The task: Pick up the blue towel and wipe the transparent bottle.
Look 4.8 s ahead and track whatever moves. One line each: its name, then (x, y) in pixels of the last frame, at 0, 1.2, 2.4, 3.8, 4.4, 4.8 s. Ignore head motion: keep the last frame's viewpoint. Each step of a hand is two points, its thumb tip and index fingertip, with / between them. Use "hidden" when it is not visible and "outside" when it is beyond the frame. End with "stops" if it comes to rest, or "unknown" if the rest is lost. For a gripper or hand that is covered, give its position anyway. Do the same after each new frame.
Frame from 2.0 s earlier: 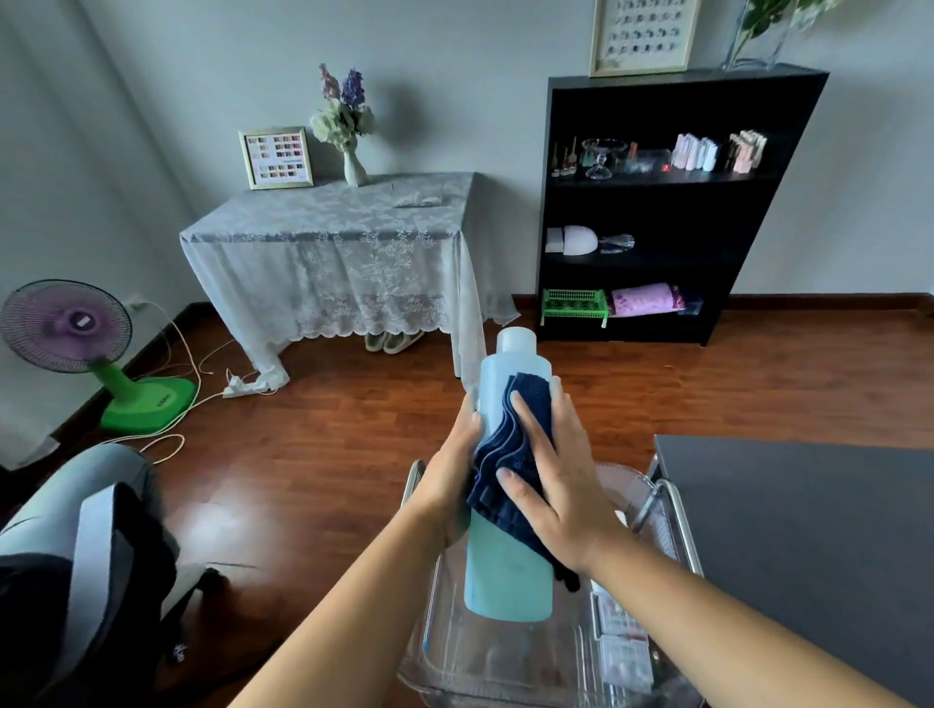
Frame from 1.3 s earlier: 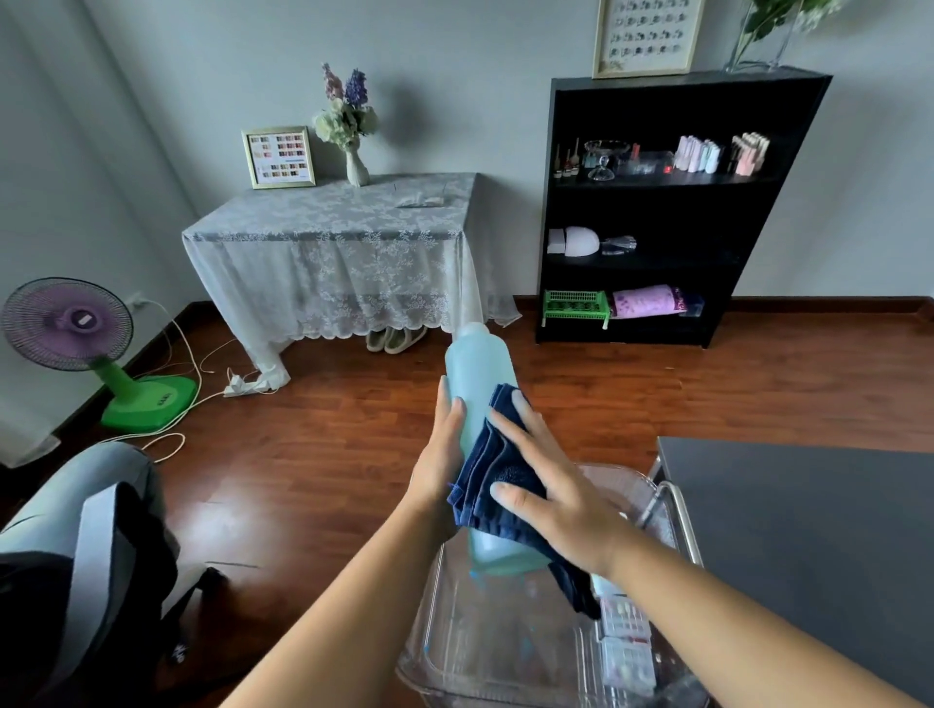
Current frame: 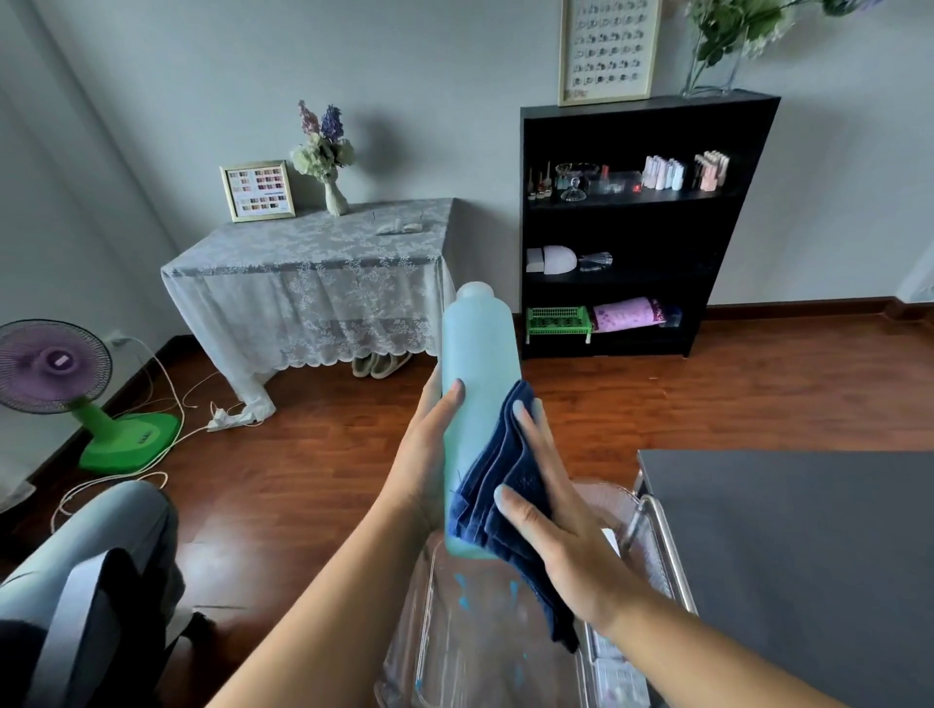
translucent bottle of blue liquid: (482, 423) (532, 444) (538, 432) (539, 427) (499, 462) (476, 494)
dark blue towel: (506, 496) (550, 376) (552, 356) (541, 361) (537, 492) (551, 577)
left hand: (471, 382)/(473, 352) (512, 376)/(507, 329) (527, 393)/(531, 353) (537, 401)/(530, 348) (521, 451)/(501, 424) (503, 509)/(462, 470)
right hand: (490, 495)/(507, 411) (544, 351)/(566, 298) (554, 341)/(556, 285) (540, 340)/(553, 280) (542, 468)/(537, 421) (544, 534)/(535, 500)

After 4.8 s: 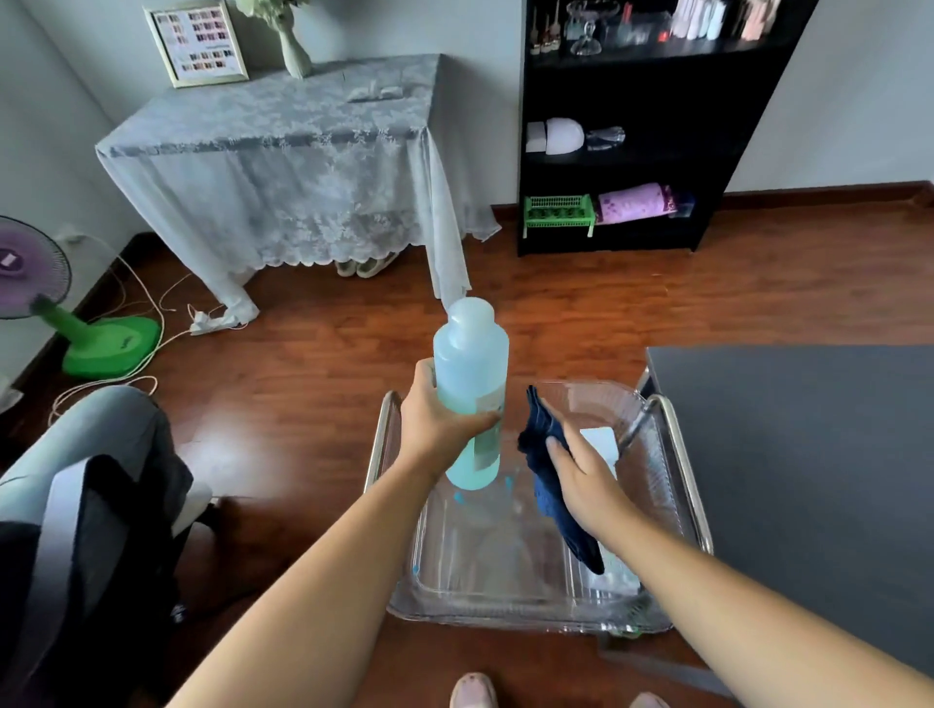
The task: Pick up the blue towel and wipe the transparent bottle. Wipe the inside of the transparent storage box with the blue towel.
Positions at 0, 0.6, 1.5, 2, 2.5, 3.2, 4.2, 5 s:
dark blue towel: (552, 479) (536, 492) (502, 502) (515, 505) (471, 537) (455, 502) (451, 523) (459, 563)
left hand: (502, 413)/(455, 371) (504, 428)/(461, 378) (407, 472)/(391, 403) (385, 470)/(388, 397) (379, 464)/(381, 397) (384, 466)/(386, 413) (376, 465)/(384, 412) (373, 474)/(390, 410)
right hand: (546, 437)/(537, 402) (532, 457)/(524, 427) (496, 533)/(489, 487) (504, 532)/(498, 487) (468, 571)/(447, 522) (416, 506)/(427, 456) (421, 542)/(407, 493) (459, 584)/(407, 575)

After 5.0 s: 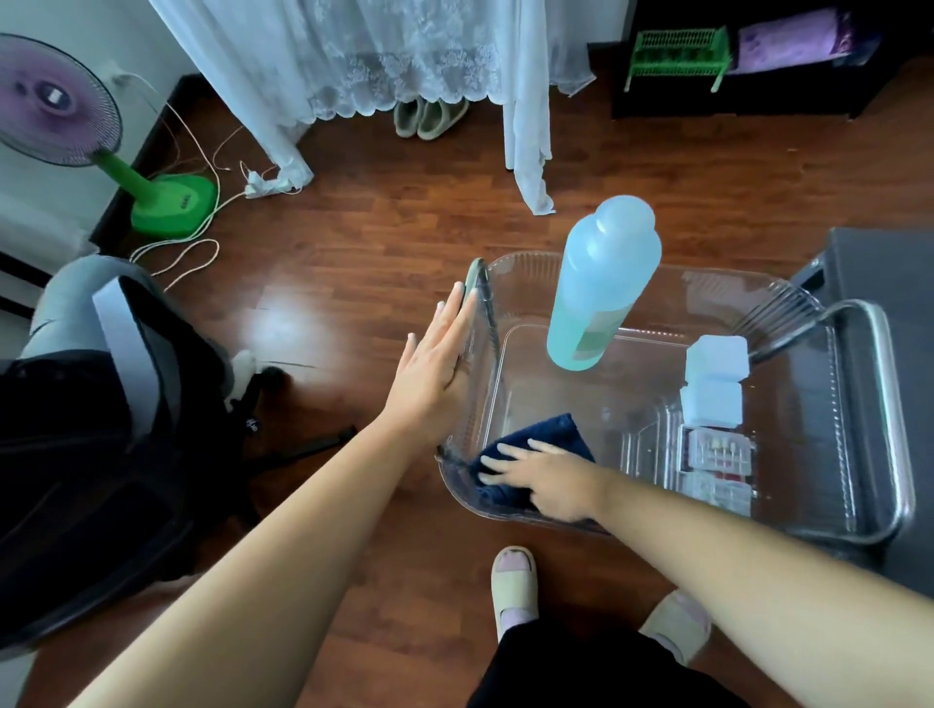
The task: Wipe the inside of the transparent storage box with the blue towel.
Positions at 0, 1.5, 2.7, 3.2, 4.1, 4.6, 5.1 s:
translucent bottle of blue liquid: (601, 286) (601, 286) (534, 308) (523, 315) (522, 332) (516, 361) (515, 365)
dark blue towel: (533, 463) (587, 455) (597, 444) (609, 385) (616, 393) (597, 370) (612, 397)
left hand: (451, 359)/(476, 284) (503, 349)/(486, 265) (568, 330)/(510, 248) (550, 345)/(506, 263) (551, 360)/(502, 267) (543, 402)/(517, 308) (546, 402)/(511, 312)
right hand: (531, 483)/(475, 467) (560, 473)/(541, 429) (565, 454)/(564, 403) (575, 366)/(593, 325) (581, 392)/(580, 349) (557, 364)/(556, 322) (590, 416)/(557, 380)

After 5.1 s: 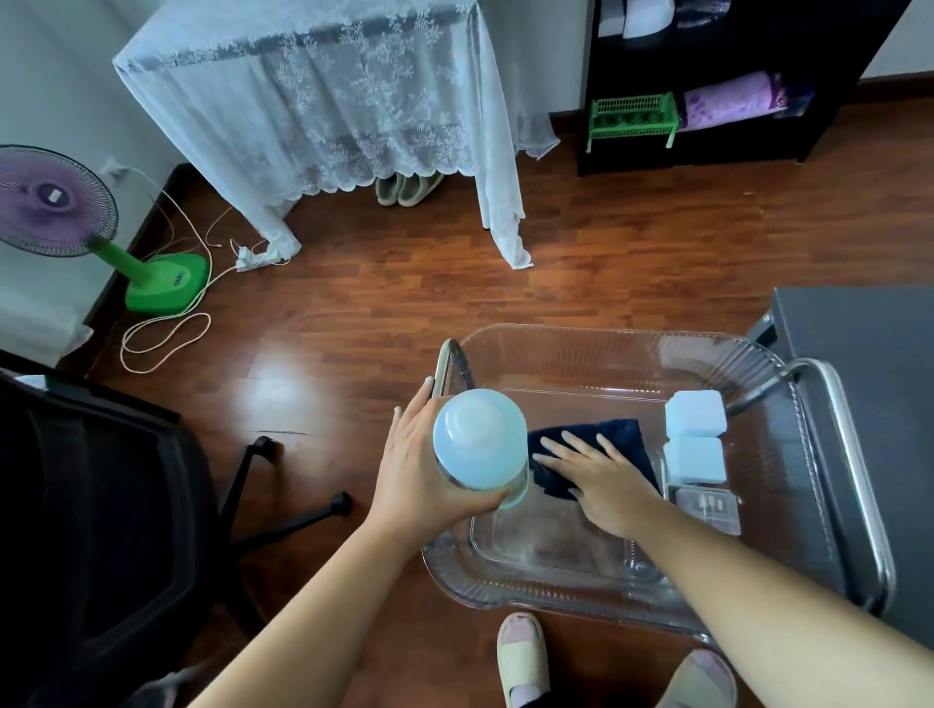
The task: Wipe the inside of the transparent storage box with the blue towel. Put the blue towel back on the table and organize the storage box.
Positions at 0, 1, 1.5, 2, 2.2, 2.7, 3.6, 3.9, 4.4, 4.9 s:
translucent bottle of blue liquid: (483, 445) (513, 383) (523, 371) stops
dark blue towel: (591, 460) (587, 519) (586, 518) (605, 539) (605, 540) (607, 516) outside outside outside outside
left hand: (512, 486)/(473, 395) (537, 408)/(485, 329) (550, 391)/(489, 328) (579, 505)/(543, 447) (559, 504)/(539, 456) (553, 489)/(548, 487) outside outside (857, 405)/(863, 367) (500, 414)/(476, 400)
right hand: (572, 481)/(535, 446) (569, 541)/(537, 493) (559, 550)/(539, 494) (610, 503)/(597, 463) (620, 503)/(611, 475) (621, 478)/(634, 474) outside outside outside/(933, 365) (577, 381)/(574, 313)

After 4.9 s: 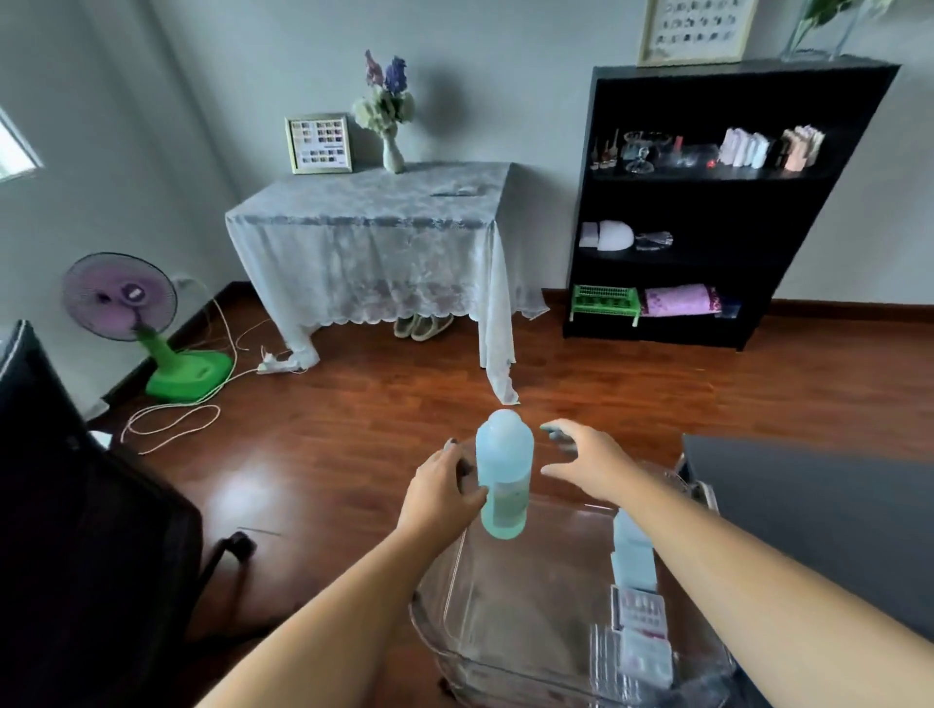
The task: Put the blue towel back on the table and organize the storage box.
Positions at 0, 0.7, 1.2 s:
translucent bottle of blue liquid: (504, 474) (498, 455) (491, 460)
left hand: (484, 488)/(469, 476) (492, 456)/(487, 403) (487, 471)/(477, 408)
right hand: (539, 472)/(540, 427) (502, 459)/(512, 421) (497, 476)/(518, 426)

